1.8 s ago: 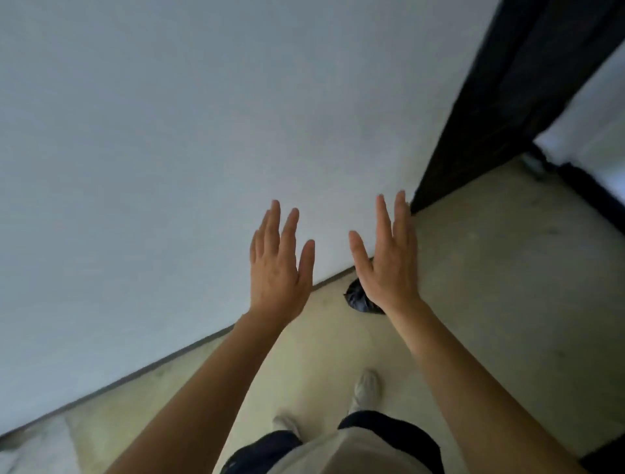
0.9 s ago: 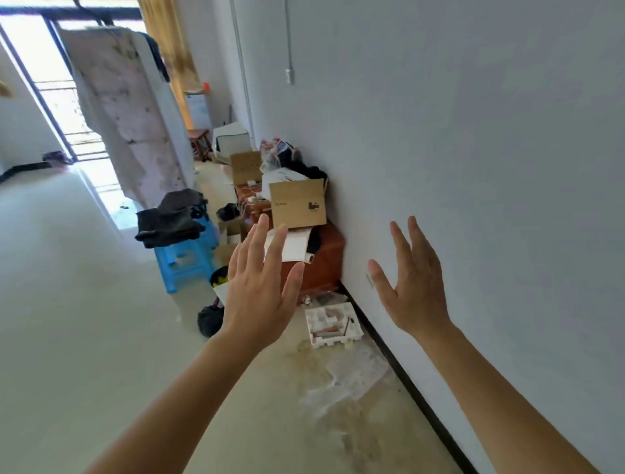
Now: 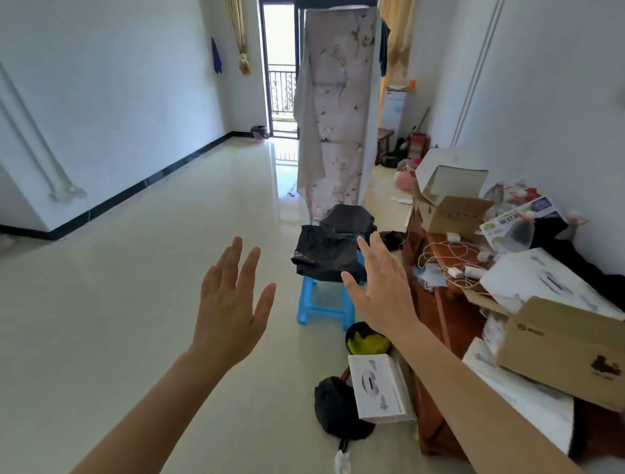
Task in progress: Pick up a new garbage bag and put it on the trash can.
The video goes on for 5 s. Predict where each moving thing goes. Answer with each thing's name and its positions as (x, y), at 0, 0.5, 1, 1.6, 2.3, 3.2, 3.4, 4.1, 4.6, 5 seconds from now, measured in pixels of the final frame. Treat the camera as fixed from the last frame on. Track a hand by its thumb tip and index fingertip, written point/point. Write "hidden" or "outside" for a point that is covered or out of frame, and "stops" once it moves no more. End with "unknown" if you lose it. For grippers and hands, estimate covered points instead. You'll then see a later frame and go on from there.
black plastic garbage bag: (327, 254) (327, 254) (327, 254) (327, 254) (318, 235) (146, 195) (84, 210) outside outside outside
left hand: (269, 286)/(255, 252) (305, 191)/(301, 176) (301, 185)/(300, 177) (303, 245)/(299, 240) (298, 214)/(300, 212) (116, 181)/(103, 184) (75, 212)/(46, 201) outside outside outside
right hand: (345, 272)/(361, 237) (349, 204)/(362, 189) (334, 200)/(345, 195) (330, 251)/(341, 248) (326, 240)/(331, 248) (141, 175)/(143, 180) (75, 189)/(75, 194) outside outside outside

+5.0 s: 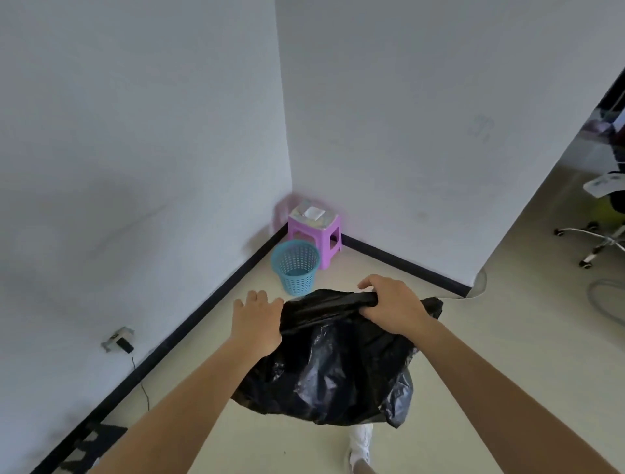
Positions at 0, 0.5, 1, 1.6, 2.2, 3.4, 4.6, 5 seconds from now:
black plastic garbage bag: (327, 360) (318, 227) (303, 208) (294, 236) (297, 262) (292, 274) hidden (293, 259)
left hand: (273, 326)/(276, 302) (277, 195)/(290, 185) (266, 191)/(265, 183) (274, 225)/(277, 220) (285, 266)/(282, 262) (284, 265)/(281, 267) unknown
right hand: (361, 307)/(358, 289) (343, 206)/(336, 192) (329, 185)/(332, 193) (314, 226)/(313, 224) (306, 264)/(301, 264) (295, 269)/(297, 267) unknown

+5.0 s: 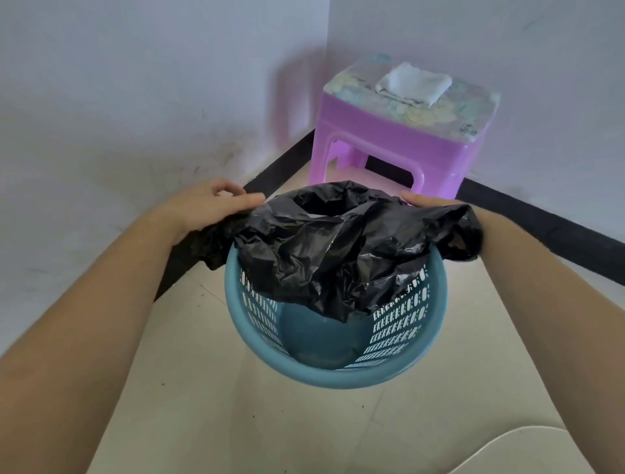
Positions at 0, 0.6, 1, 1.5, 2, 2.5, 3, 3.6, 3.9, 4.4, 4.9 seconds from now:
black plastic garbage bag: (337, 246) (304, 233) (308, 234) (320, 229) (322, 215) (315, 211) (318, 220) (314, 264) (307, 272) (309, 271) (303, 253)
blue perforated trash basket: (334, 330) (334, 330) (334, 330) (326, 321) (325, 301) (320, 293) (320, 302) (314, 349) (308, 361) (308, 361) (313, 348)
left hand: (267, 198)/(251, 204) (223, 193)/(216, 177) (228, 223)/(233, 237) (225, 241)/(203, 243) (233, 268)/(246, 268) (257, 268)/(267, 253) (250, 217)/(198, 202) (264, 275)/(221, 216) (272, 259)/(280, 237) (271, 230)/(284, 206) (223, 246)/(203, 204)
right hand: (399, 203)/(399, 230) (365, 233)/(363, 208) (383, 237)/(374, 219) (408, 236)/(422, 221) (407, 246)/(392, 244) (392, 256)/(374, 246) (421, 209)/(450, 195) (388, 248)/(402, 221) (322, 223)/(304, 211) (365, 217)/(338, 193) (366, 230)/(389, 212)

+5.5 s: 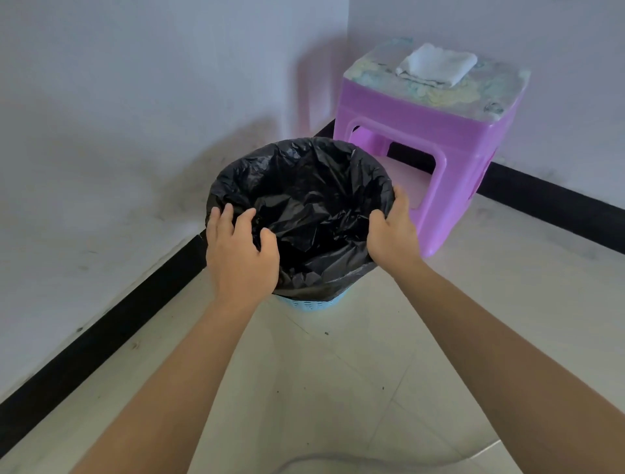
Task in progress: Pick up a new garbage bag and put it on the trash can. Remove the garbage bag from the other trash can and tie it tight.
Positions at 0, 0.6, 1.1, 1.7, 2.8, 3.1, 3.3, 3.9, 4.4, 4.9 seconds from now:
black plastic garbage bag: (305, 217) outside outside outside hidden hidden hidden hidden hidden hidden
left hand: (262, 227)/(250, 207) outside unknown
right hand: (381, 214)/(388, 185) outside unknown

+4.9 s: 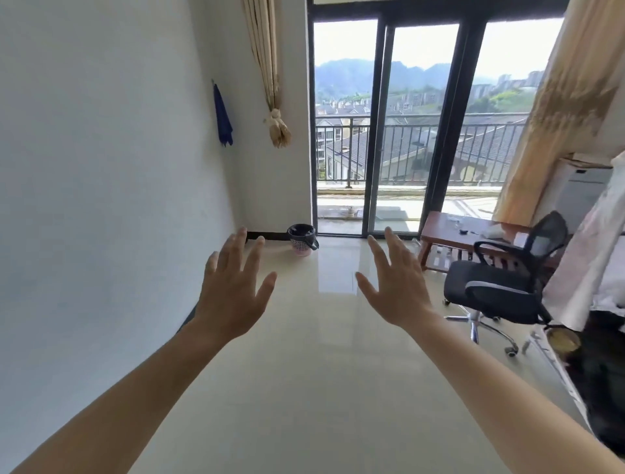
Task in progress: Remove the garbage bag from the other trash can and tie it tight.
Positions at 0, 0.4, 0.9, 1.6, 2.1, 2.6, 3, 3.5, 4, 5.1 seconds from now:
left hand: (271, 275)/(258, 243) (275, 196)/(266, 184) (303, 167)/(297, 157) (292, 144)/(287, 138) (299, 158)/(295, 154) (293, 191)/(289, 190) (286, 224)/(283, 229) (288, 231)/(289, 234) (299, 225)/(297, 227) (290, 221)/(291, 222)
right hand: (360, 273)/(374, 236) (321, 206)/(329, 187) (331, 174)/(338, 162) (312, 152)/(316, 144) (316, 164)/(320, 160) (310, 195)/(315, 194) (312, 227)/(317, 230) (315, 227)/(309, 234) (309, 232)/(308, 232) (306, 222)/(305, 215)

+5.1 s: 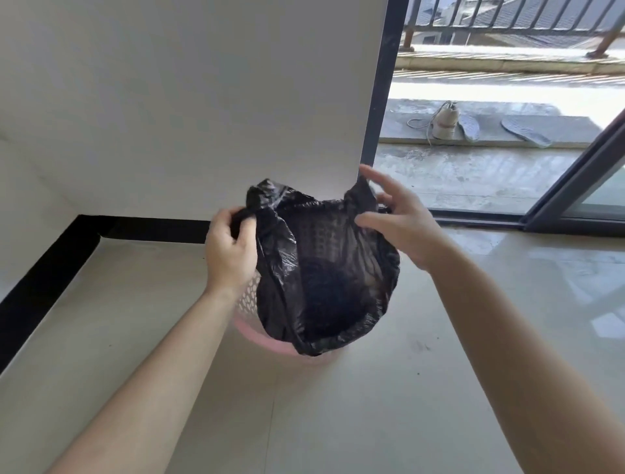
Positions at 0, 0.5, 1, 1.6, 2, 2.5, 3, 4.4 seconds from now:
black garbage bag with handles: (322, 269) (317, 220) (317, 258) (309, 273) (309, 274) (310, 279) stops
left hand: (250, 214)/(254, 216) (234, 142)/(222, 133) (252, 161)/(230, 150) (266, 220)/(199, 223) (267, 208)/(273, 215) (266, 215)/(273, 211) (275, 216)/(268, 208) (296, 266)/(301, 245)
right hand: (360, 220)/(357, 168) (377, 138)/(403, 92) (383, 142)/(407, 111) (346, 268)/(347, 243) (323, 233)/(328, 226) (343, 225)/(343, 230) (329, 244)/(337, 253) (334, 240)/(331, 243)

